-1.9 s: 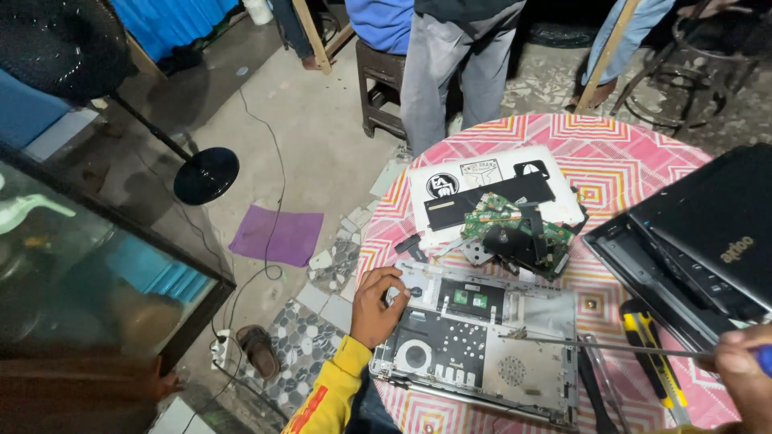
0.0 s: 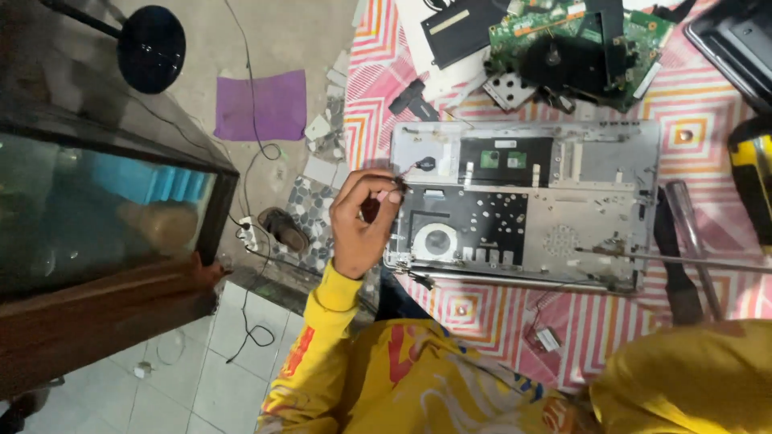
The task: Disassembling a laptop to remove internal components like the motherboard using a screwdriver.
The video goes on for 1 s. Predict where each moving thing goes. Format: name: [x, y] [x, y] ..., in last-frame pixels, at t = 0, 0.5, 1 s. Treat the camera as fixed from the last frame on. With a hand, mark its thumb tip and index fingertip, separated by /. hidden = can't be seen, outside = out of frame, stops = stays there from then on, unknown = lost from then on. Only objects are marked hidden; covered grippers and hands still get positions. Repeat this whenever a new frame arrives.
left hand: [398, 188]/[398, 189] [426, 212]/[426, 210] [426, 223]/[425, 212]

